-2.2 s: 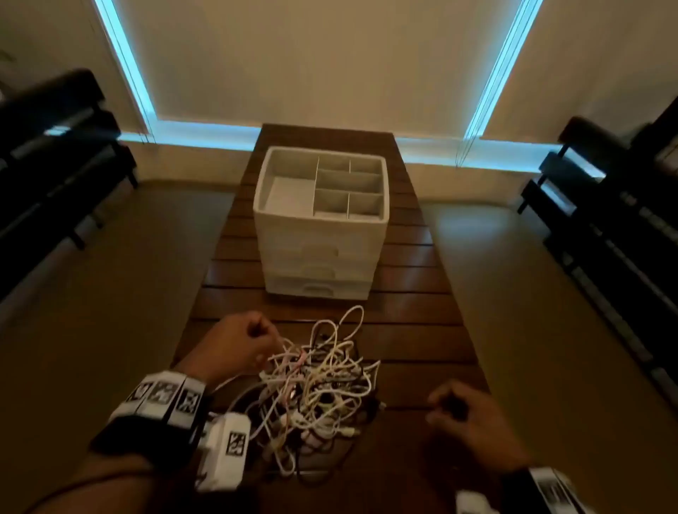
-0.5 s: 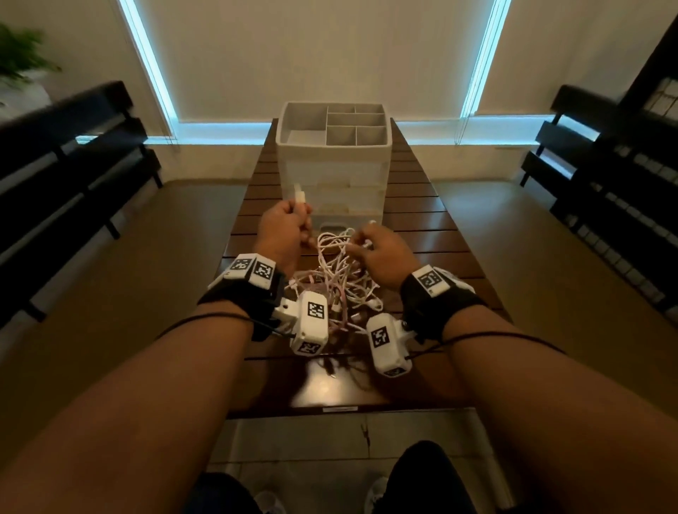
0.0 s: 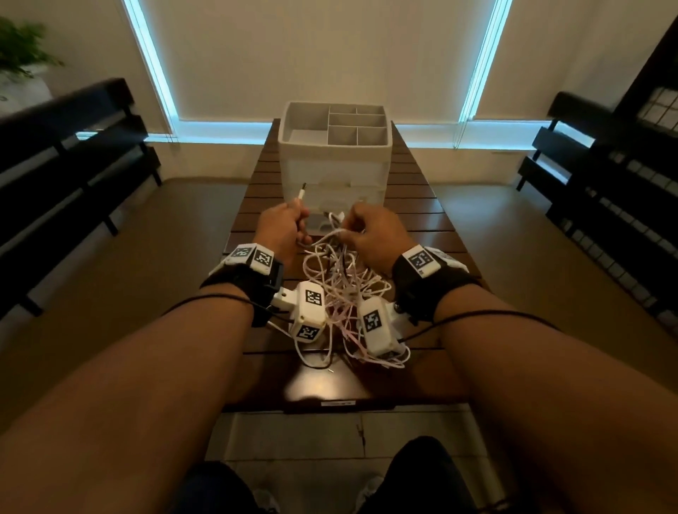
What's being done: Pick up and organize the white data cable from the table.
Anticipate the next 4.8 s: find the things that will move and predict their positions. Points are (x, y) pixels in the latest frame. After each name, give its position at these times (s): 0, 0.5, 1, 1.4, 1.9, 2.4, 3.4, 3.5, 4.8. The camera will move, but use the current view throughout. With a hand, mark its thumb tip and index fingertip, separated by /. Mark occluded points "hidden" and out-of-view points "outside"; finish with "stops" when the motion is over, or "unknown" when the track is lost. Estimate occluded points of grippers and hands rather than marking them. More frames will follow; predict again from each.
white USB data cable: (302, 197) (288, 240) (342, 238) (346, 247) (352, 257) (322, 250) (313, 243) (304, 250) (282, 249)
tangled bundle of cables: (343, 288) (339, 297) (348, 302) (364, 304) (367, 327) (354, 302) (345, 298) (340, 294) (340, 293)
left hand: (296, 201)/(307, 214) (277, 185)/(289, 193) (351, 237)/(348, 257) (355, 250)/(356, 270) (361, 256)/(357, 279) (311, 243)/(311, 244) (305, 230)/(305, 251) (297, 241)/(294, 258) (271, 229)/(264, 234)
right hand: (340, 232)/(345, 231) (352, 273)/(357, 266) (351, 244)/(353, 243) (378, 267)/(372, 264) (366, 261)/(359, 255) (361, 268)/(361, 265) (338, 249)/(341, 251) (331, 246)/(333, 247) (327, 235)/(323, 238)

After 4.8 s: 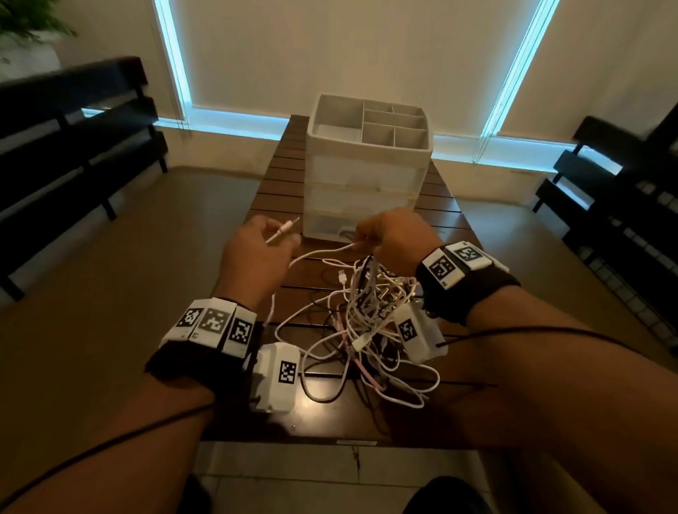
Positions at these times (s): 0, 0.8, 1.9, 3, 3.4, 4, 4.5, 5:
white USB data cable: (307, 255) (312, 227) (332, 237) (303, 396) (296, 402) (326, 321) (299, 282) (297, 284)
tangled bundle of cables: (369, 313) (371, 317) (367, 323) (376, 316) (376, 316) (369, 321) (349, 343) (344, 349)
left hand: (297, 231)/(288, 236) (289, 218)/(295, 244) (318, 225)/(328, 248) (317, 372)/(318, 394) (317, 363)/(313, 383) (333, 328)/(333, 356) (302, 287)/(324, 299) (297, 287)/(317, 305)
right hand: (359, 244)/(354, 246) (377, 238)/(379, 249) (357, 236)/(359, 242) (362, 420)/(353, 410) (347, 444)/(341, 447) (368, 326)/(373, 325) (323, 297)/(322, 305) (318, 312)/(334, 314)

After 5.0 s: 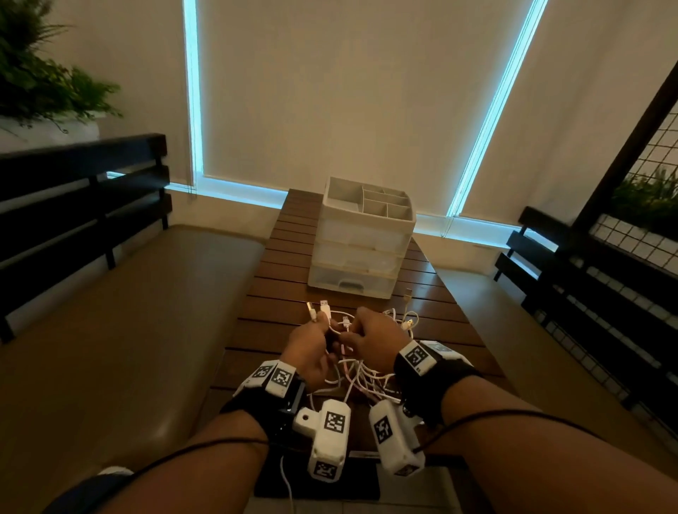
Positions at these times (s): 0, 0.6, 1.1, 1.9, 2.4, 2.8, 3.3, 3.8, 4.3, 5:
white USB data cable: (323, 311) (328, 299) (313, 295) (330, 306) (343, 308) (379, 339) (362, 331) (380, 339) (377, 334) (353, 323)
tangled bundle of cables: (366, 355) (367, 356) (369, 347) (382, 337) (383, 343) (387, 351) (387, 352) (394, 359) (393, 353) (386, 343)
left hand: (322, 314)/(338, 328) (323, 298)/(338, 314) (326, 295)/(325, 312) (339, 311)/(342, 318) (356, 318)/(358, 323) (383, 339)/(386, 326) (370, 341)/(375, 340) (388, 339)/(389, 345) (381, 335)/(379, 340) (355, 328)/(357, 331)
right hand: (340, 333)/(353, 334) (356, 349)/(372, 346) (363, 318)/(365, 323) (405, 322)/(406, 322) (387, 343)/(388, 351) (385, 347)/(373, 342) (388, 347)/(384, 345) (391, 350)/(382, 348) (393, 339)/(391, 334) (385, 335)/(391, 342)

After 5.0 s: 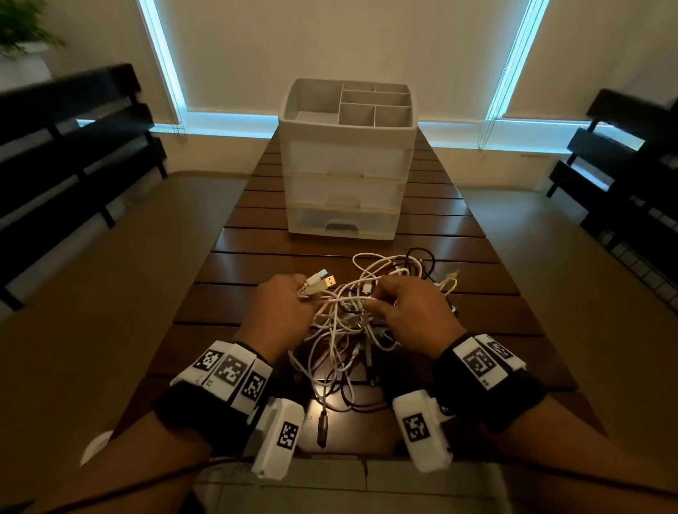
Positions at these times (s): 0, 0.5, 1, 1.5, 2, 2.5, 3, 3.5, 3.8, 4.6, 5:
white USB data cable: (318, 286) (350, 288) (345, 300) (327, 280) (342, 289) (317, 264) (313, 259) (283, 212) (337, 253) (314, 237) (335, 251)
tangled bundle of cables: (355, 316) (368, 322) (369, 315) (365, 314) (368, 325) (354, 318) (362, 315) (365, 294) (366, 314) (355, 286) (363, 305)
left hand: (321, 292)/(325, 295) (363, 289)/(366, 303) (356, 305)/(361, 312) (339, 287)/(342, 297) (357, 292)/(361, 299) (325, 270)/(334, 281) (328, 259)/(346, 270) (298, 216)/(313, 229) (350, 257)/(365, 258) (319, 240)/(318, 255) (339, 255)/(340, 274)
right hand: (362, 299)/(372, 308) (362, 295)/(368, 306) (380, 310)/(373, 304) (375, 297)/(376, 305) (374, 280)/(372, 303) (372, 291)/(367, 295) (376, 279)/(372, 284) (395, 268)/(398, 277) (378, 282)/(370, 283) (383, 279)/(400, 232) (373, 285)/(374, 288)

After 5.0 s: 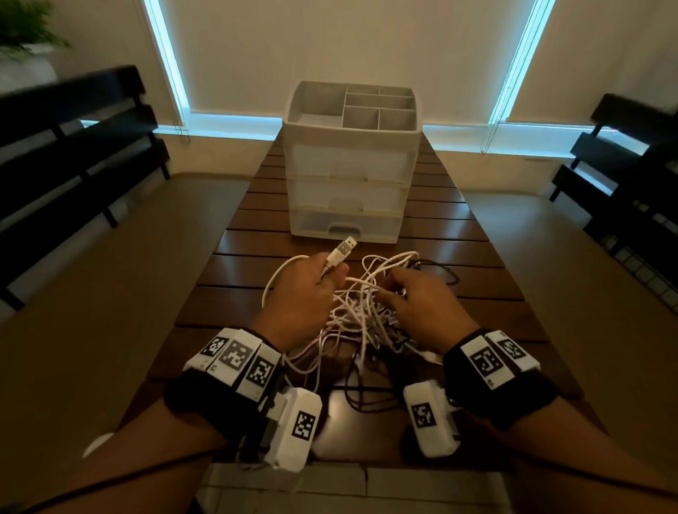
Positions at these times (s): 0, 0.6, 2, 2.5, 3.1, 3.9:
white USB data cable: (338, 255) (330, 239) (298, 244) (315, 244) (356, 285) (304, 253)
tangled bundle of cables: (366, 309) (354, 313) (372, 296) (354, 304) (367, 334) (363, 297)
left hand: (343, 259)/(343, 278) (333, 237)/(333, 231) (302, 251)/(303, 268) (323, 249)/(324, 263) (355, 293)/(351, 303) (309, 259)/(312, 270)
right hand: (377, 290)/(377, 293) (381, 281)/(375, 278) (426, 270)/(435, 293) (378, 283)/(384, 283) (364, 302)/(357, 289) (412, 269)/(423, 283)

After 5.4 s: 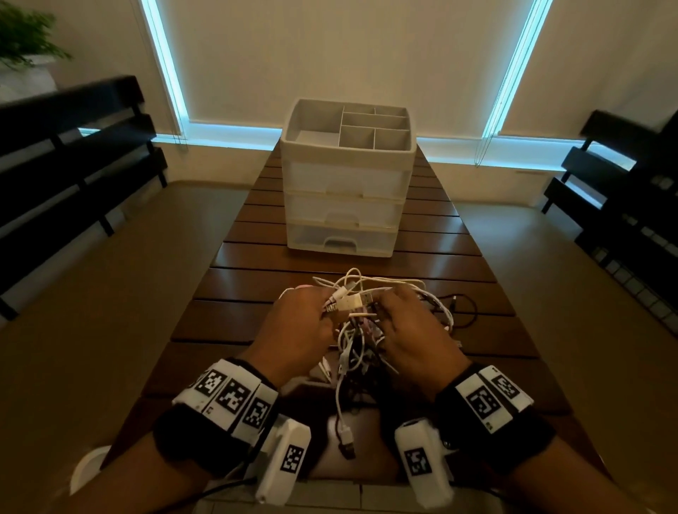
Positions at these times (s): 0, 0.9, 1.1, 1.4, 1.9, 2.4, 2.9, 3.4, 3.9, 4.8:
white USB data cable: (347, 303) (317, 285) (334, 302) (315, 288) (311, 295) (320, 292) (297, 321) (339, 317) (310, 320) (303, 304)
tangled bundle of cables: (360, 329) (356, 325) (353, 334) (361, 322) (370, 323) (370, 324) (381, 317) (377, 328) (385, 326) (374, 313)
left hand: (340, 310)/(352, 309) (310, 296)/(326, 299) (329, 310)/(341, 307) (308, 297)/(318, 311) (306, 296)/(314, 305) (318, 296)/(324, 311) (299, 303)/(313, 313) (354, 328)/(342, 344) (320, 318)/(315, 323) (318, 294)/(314, 316)
right hand: (369, 310)/(363, 294) (404, 307)/(404, 290) (364, 321)/(356, 306) (380, 300)/(386, 305) (400, 305)/(405, 306) (361, 339)/(353, 312) (386, 329)/(378, 327) (380, 331)/(367, 300) (402, 310)/(410, 315) (369, 323)/(369, 325)

